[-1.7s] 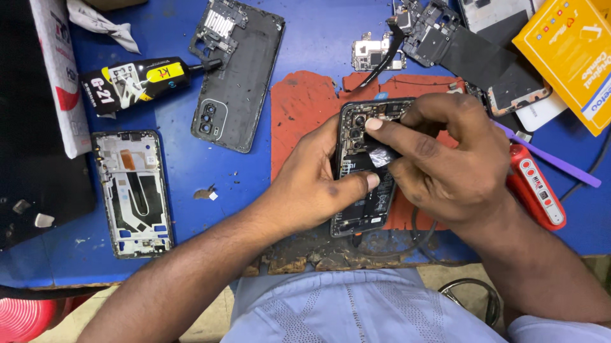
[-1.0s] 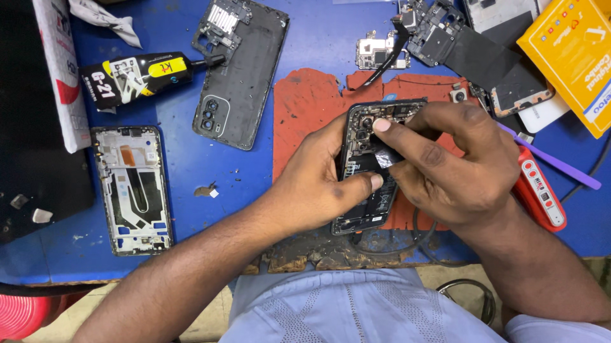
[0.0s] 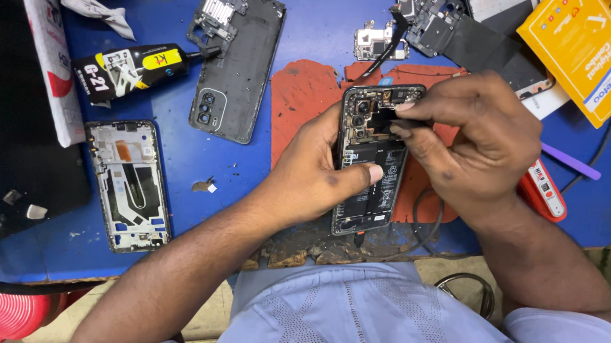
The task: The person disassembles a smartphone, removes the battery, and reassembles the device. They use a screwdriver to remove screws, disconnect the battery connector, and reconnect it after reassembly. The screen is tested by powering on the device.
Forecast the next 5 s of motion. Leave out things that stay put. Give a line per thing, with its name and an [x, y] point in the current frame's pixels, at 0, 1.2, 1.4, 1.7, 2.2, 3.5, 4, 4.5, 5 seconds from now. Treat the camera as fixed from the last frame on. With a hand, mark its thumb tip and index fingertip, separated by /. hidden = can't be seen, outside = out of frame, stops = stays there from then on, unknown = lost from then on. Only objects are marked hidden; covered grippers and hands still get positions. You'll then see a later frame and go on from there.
opened smartphone with exposed battery: [374, 159] [372, 155] [362, 139] [356, 126] [387, 106] [389, 97] [391, 98] [392, 103] [389, 113]
left hand: [377, 172]/[384, 116] [376, 161]/[378, 114] [366, 144]/[362, 99] [362, 129]/[353, 69] [366, 141]/[332, 26] [341, 99]/[325, 32] [343, 100]/[328, 27] [341, 100]/[327, 32] [344, 110]/[338, 40]
right hand: [402, 124]/[415, 107] [415, 114]/[432, 109] [399, 121]/[405, 101] [352, 173]/[365, 88] [397, 163]/[389, 65] [464, 97]/[386, 87] [474, 96]/[388, 85] [467, 122]/[384, 91] [451, 125]/[379, 82]

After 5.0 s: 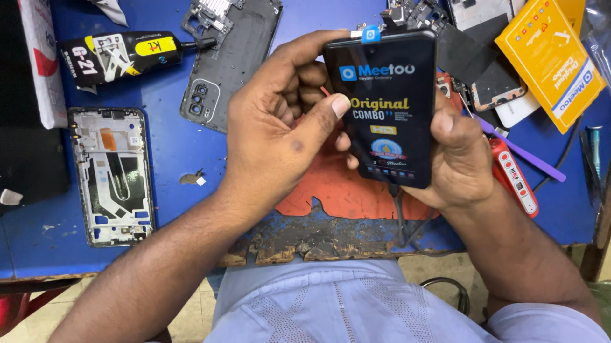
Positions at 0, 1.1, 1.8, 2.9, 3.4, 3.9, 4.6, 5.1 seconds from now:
opened smartphone with exposed battery: [384, 110] [387, 103] [361, 87] [360, 77] [360, 78] [316, 94] [286, 83] [287, 89]
left hand: [343, 105]/[339, 39] [338, 105]/[333, 43] [317, 76]/[304, 29] [318, 73]/[297, 8] [319, 82]/[295, 7] [348, 118]/[351, 90] [308, 91]/[305, 6] [315, 97]/[318, 16]
right hand: [442, 119]/[372, 83] [451, 103]/[378, 88] [415, 125]/[360, 76] [385, 141]/[365, 76] [380, 142]/[372, 75] [335, 187]/[343, 105] [392, 128]/[388, 114] [354, 167]/[363, 137]

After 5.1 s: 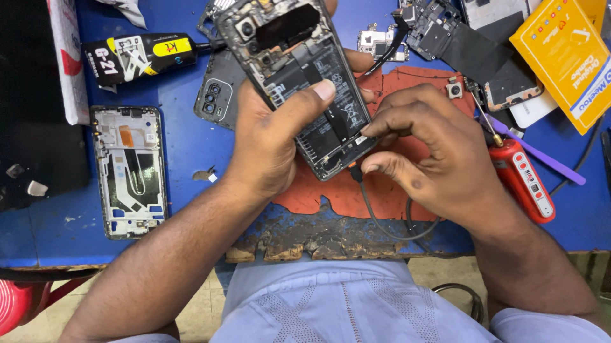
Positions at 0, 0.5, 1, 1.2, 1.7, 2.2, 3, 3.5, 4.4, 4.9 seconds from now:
opened smartphone with exposed battery: [298, 84] [315, 94] [323, 95] [322, 96] [334, 102] [298, 88] [306, 88] [310, 84] [316, 85] [303, 88]
small black speaker module with white label: [351, 148] [349, 157] [352, 157] [357, 154] [379, 119] [347, 88] [356, 91] [359, 89] [370, 97] [359, 91]
left hand: [325, 91]/[329, 12] [343, 106]/[366, 77] [348, 106]/[366, 81] [348, 106]/[365, 83] [358, 114]/[380, 94] [334, 94]/[337, 62] [348, 103]/[350, 81] [343, 99]/[350, 74] [345, 104]/[356, 68] [338, 97]/[348, 70]
right hand: [364, 162]/[373, 131] [361, 165]/[377, 140] [368, 165]/[378, 150] [375, 165]/[384, 153] [405, 120]/[402, 109] [383, 126]/[396, 110] [377, 121]/[395, 108] [392, 126]/[414, 101] [397, 138]/[402, 118] [372, 145]/[375, 134]

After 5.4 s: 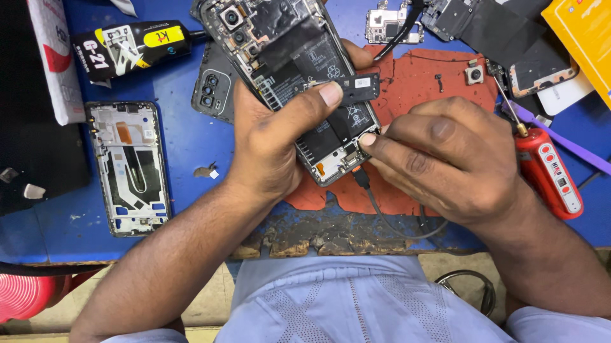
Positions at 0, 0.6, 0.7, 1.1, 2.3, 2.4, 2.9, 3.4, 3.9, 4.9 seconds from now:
opened smartphone with exposed battery: [294, 86] [296, 85] [297, 87] [305, 95] [316, 88] [319, 85] [296, 60] [290, 113] [302, 152] [344, 186]
black charging cable: [418, 237] [418, 237] [418, 237] [418, 237] [418, 237] [418, 237] [418, 237] [353, 218] [428, 230] [346, 213]
small black speaker module with white label: [355, 89] [360, 93] [363, 95] [376, 112] [367, 103] [366, 100] [334, 57] [337, 126] [339, 188] [368, 213]
left hand: [329, 96]/[345, 64] [328, 102]/[345, 57] [329, 108]/[347, 59] [352, 120]/[357, 68] [347, 105]/[343, 75] [347, 103]/[343, 77] [312, 61]/[314, 23] [315, 133]/[304, 97] [313, 197]/[321, 153] [353, 222]/[348, 179]
right hand: [365, 146]/[371, 137] [402, 142]/[404, 102] [408, 136]/[409, 82] [384, 155]/[383, 140] [403, 119]/[398, 99] [403, 113]/[402, 97] [375, 159]/[381, 142] [352, 205]/[373, 207] [407, 213]/[411, 206] [359, 189]/[357, 181]

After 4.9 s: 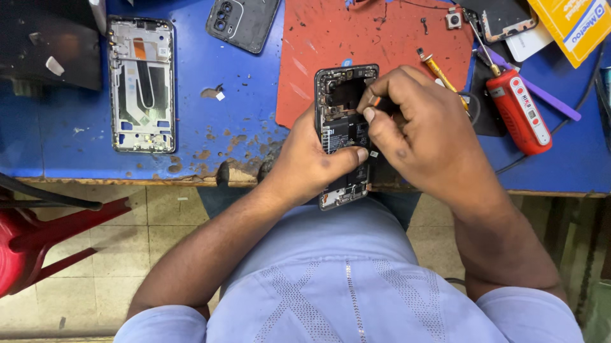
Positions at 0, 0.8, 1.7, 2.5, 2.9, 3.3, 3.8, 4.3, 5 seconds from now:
opened smartphone with exposed battery: [346, 135] [311, 85] [336, 70] [326, 85] [326, 85] [326, 85] [326, 85] [326, 85] [332, 102]
black charging cable: [376, 101] [449, 95] [466, 112] stops
small black speaker module with white label: [371, 152] [343, 96] [362, 89] [362, 89] [362, 89] [362, 89] [362, 89] [362, 89] hidden
black phone display panel: hidden hidden hidden hidden hidden [382, 97] [411, 85] [408, 90] [392, 96]
left hand: [360, 154]/[357, 114] [333, 97]/[303, 38] [338, 94]/[314, 25] [337, 124]/[339, 95] [351, 125]/[355, 100] [381, 147]/[389, 130] [377, 161]/[377, 140] [345, 148]/[351, 109] [336, 174]/[347, 152]
right hand: [373, 111]/[372, 102] [398, 162]/[394, 131] [565, 30]/[555, 33] [557, 39]/[547, 49] [505, 66]/[495, 78] [423, 134]/[422, 143] [397, 149]/[412, 115] [396, 136]/[410, 107] [393, 135]/[410, 97]

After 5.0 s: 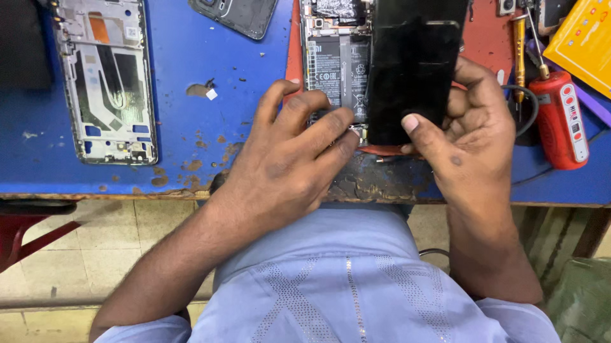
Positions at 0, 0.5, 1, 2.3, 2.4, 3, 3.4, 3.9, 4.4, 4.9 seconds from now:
opened smartphone with exposed battery: [336, 65] [332, 70] [328, 71] [320, 76] [319, 75] [319, 76] [320, 74] stops
black phone display panel: [413, 62] [414, 64] [407, 66] [402, 70] [400, 71] [401, 73] [402, 72] [399, 75] [400, 72] [392, 73]
left hand: [336, 158]/[352, 134] [345, 161]/[350, 145] [356, 163]/[351, 148] [348, 165]/[349, 152] [349, 164]/[351, 151] [349, 166]/[345, 155] [346, 162]/[353, 150] [351, 162]/[355, 148] [345, 163]/[353, 148] [341, 166]/[349, 148]
right hand: [409, 114]/[436, 64] [408, 114]/[435, 69] [402, 118]/[430, 63] [397, 123]/[428, 68] [399, 124]/[428, 67] [403, 121]/[430, 66] [404, 121]/[430, 66] [401, 125]/[430, 70] [403, 119]/[446, 52] [421, 107]/[429, 80]

